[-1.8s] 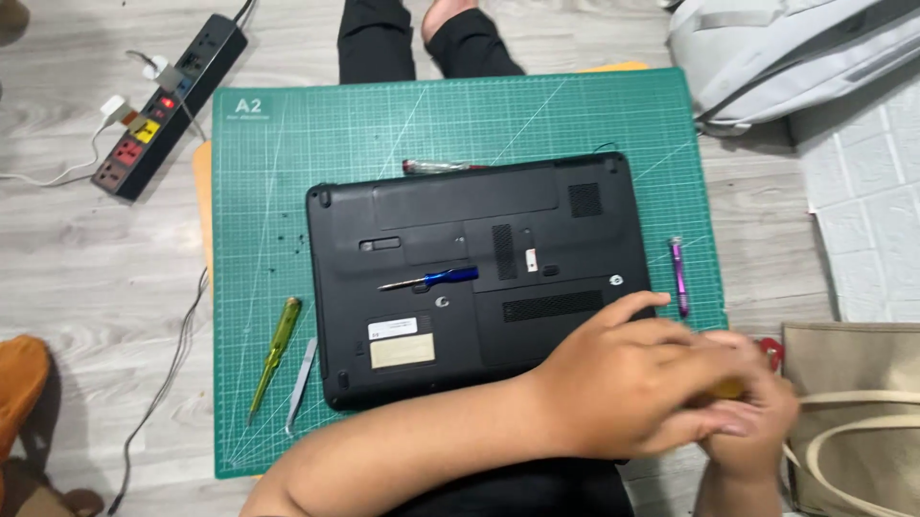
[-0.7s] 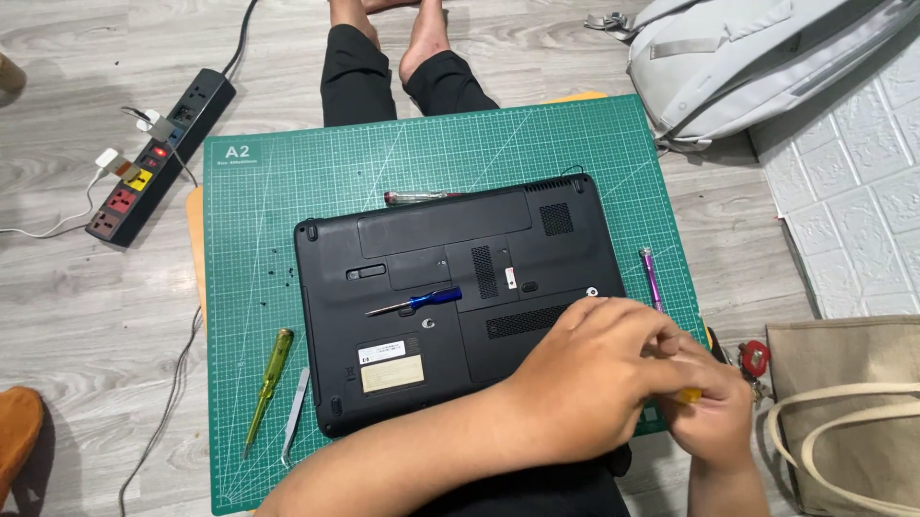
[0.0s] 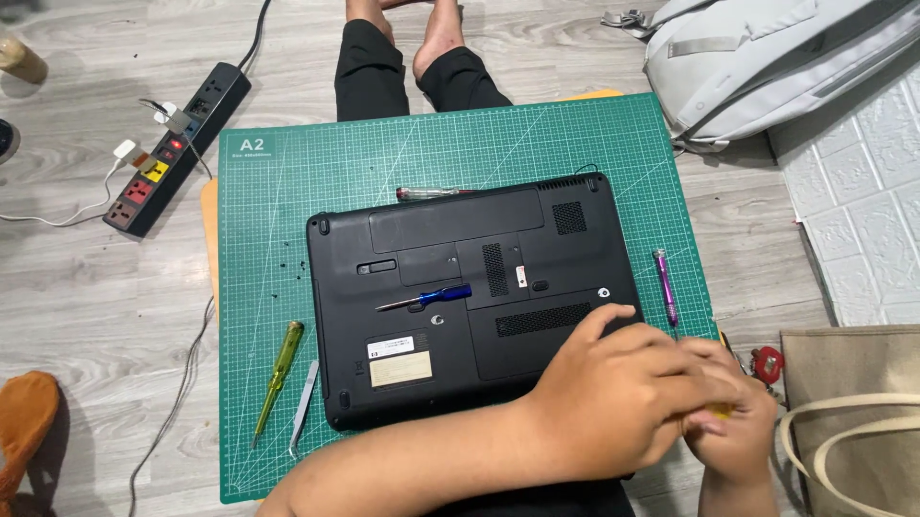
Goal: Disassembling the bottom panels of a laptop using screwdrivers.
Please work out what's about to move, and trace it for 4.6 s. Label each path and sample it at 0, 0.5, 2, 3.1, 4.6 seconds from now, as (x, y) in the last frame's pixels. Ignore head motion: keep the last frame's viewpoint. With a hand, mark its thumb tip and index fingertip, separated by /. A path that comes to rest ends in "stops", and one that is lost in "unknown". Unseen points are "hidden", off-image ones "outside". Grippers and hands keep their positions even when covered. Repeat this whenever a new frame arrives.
yellow-handled screwdriver: (717, 411) (718, 407) hidden (588, 475) (657, 513)
left hand: (686, 416)/(727, 389) (677, 402)/(721, 383) (723, 400)/(733, 394) (682, 391)/(697, 381) (559, 384)/(600, 347)
right hand: (662, 414)/(668, 382) (664, 403)/(675, 372) (677, 396)/(674, 371) (638, 406)/(634, 388) outside/(609, 509)

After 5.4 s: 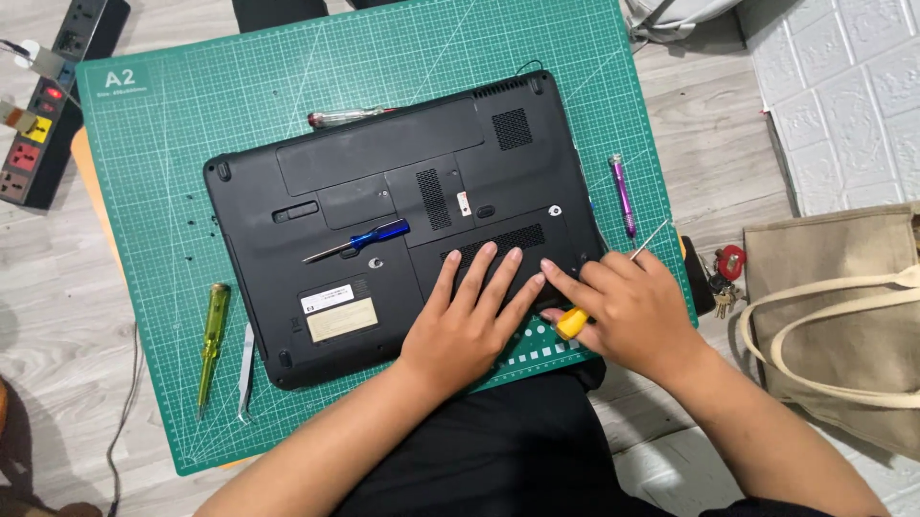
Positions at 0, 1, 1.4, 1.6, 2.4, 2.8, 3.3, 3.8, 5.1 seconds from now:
yellow-handled screwdriver: (597, 294) (562, 277) (558, 286) (556, 287) (500, 182) (504, 193) (479, 211) (490, 199) (789, 375)
left hand: (514, 302)/(540, 270) (526, 304)/(485, 228) (522, 313)/(462, 238) (523, 313)/(463, 233) (502, 319)/(445, 239) (503, 320)/(450, 237) (505, 321)/(453, 241) (502, 322)/(451, 238) (331, 383)/(294, 363)
right hand: (549, 310)/(546, 271) (526, 318)/(509, 236) (531, 314)/(509, 235) (537, 312)/(511, 238) (460, 198)/(454, 167) (463, 201)/(457, 165) (445, 225)/(445, 191) (452, 203)/(457, 162) (805, 385)/(794, 387)

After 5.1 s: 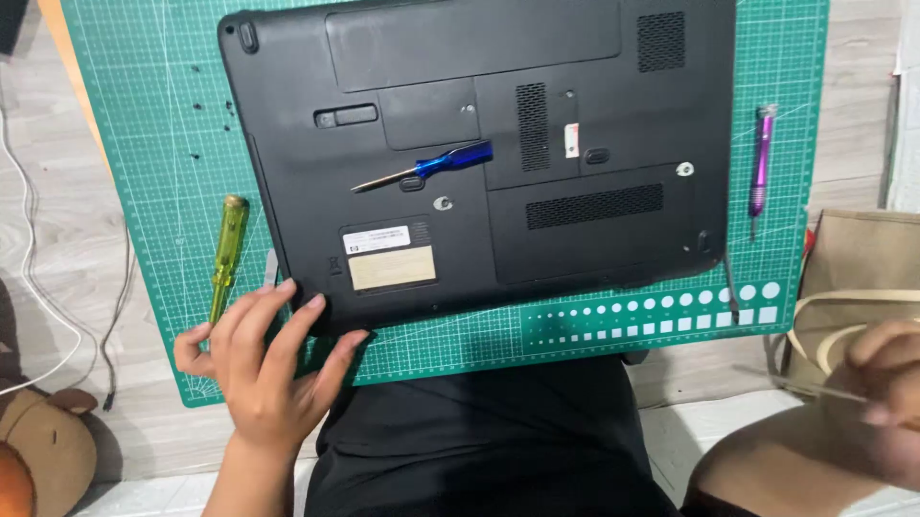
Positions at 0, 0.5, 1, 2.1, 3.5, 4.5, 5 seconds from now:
yellow-handled screwdriver: (877, 406) (751, 344) (549, 321) (460, 359) hidden hidden hidden
left hand: (360, 326)/(322, 301) (366, 323)/(323, 294) (366, 321)/(330, 290) (369, 325)/(336, 295) (415, 344)/(433, 346) (393, 340)/(414, 356) (461, 373)/(472, 361)
right hand: (897, 423)/(876, 418) (799, 370)/(756, 325) (530, 338)/(529, 307) (436, 387)/(407, 380) (394, 397)/(370, 363) (436, 372)/(435, 362) (484, 404)/(485, 384)

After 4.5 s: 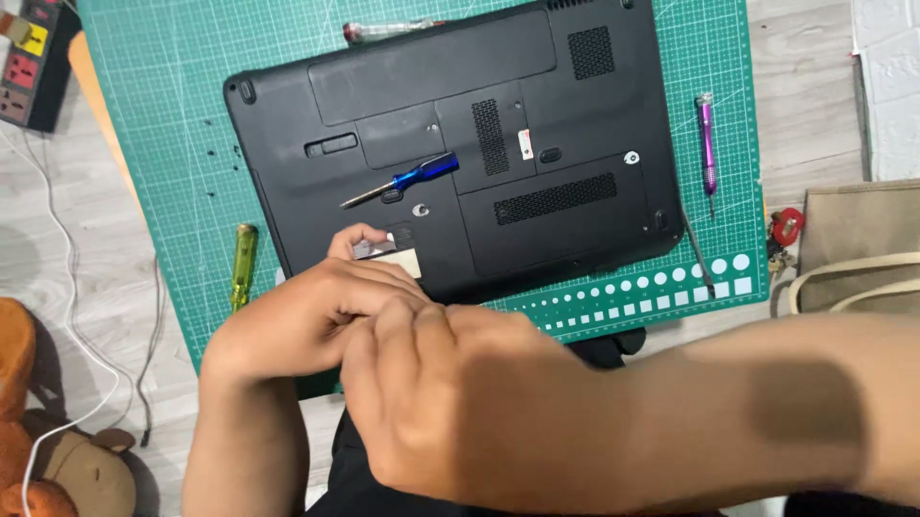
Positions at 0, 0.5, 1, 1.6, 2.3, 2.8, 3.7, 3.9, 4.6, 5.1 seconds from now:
yellow-handled screwdriver: hidden hidden hidden hidden (486, 361) (374, 339) (310, 327) (300, 367) (278, 333) (279, 333)
left hand: (373, 334)/(392, 346) (438, 360)/(445, 347) (429, 378)/(456, 368) (441, 381)/(448, 325) (371, 331)/(319, 295) (368, 327)/(324, 293) (365, 339)/(329, 297) (358, 348)/(334, 296) (327, 325)/(287, 334) (320, 336)/(303, 334)
right hand: (394, 342)/(392, 333) (450, 377)/(451, 360) (434, 393)/(433, 389) (426, 374)/(427, 370) (501, 378)/(522, 361) (372, 383)/(386, 357) (307, 376)/(274, 370) (300, 411)/(273, 407) (283, 361)/(234, 366) (247, 365)/(199, 362)

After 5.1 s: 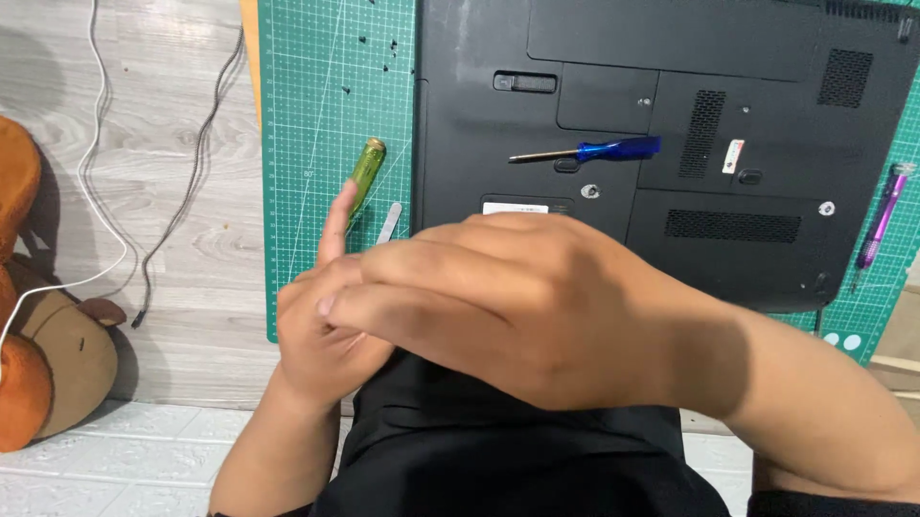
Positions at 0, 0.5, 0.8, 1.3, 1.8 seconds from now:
yellow-handled screwdriver: (402, 286) (423, 293) (416, 295) (406, 336) (401, 337)
left hand: (406, 289)/(393, 283) (311, 254)/(282, 230) (310, 252)/(279, 226) (309, 250)/(287, 229) (407, 323)/(379, 304)
right hand: (393, 329)/(339, 310) (461, 328)/(417, 309) (439, 347)/(407, 322) (422, 439)/(380, 430) (383, 384)/(362, 372)

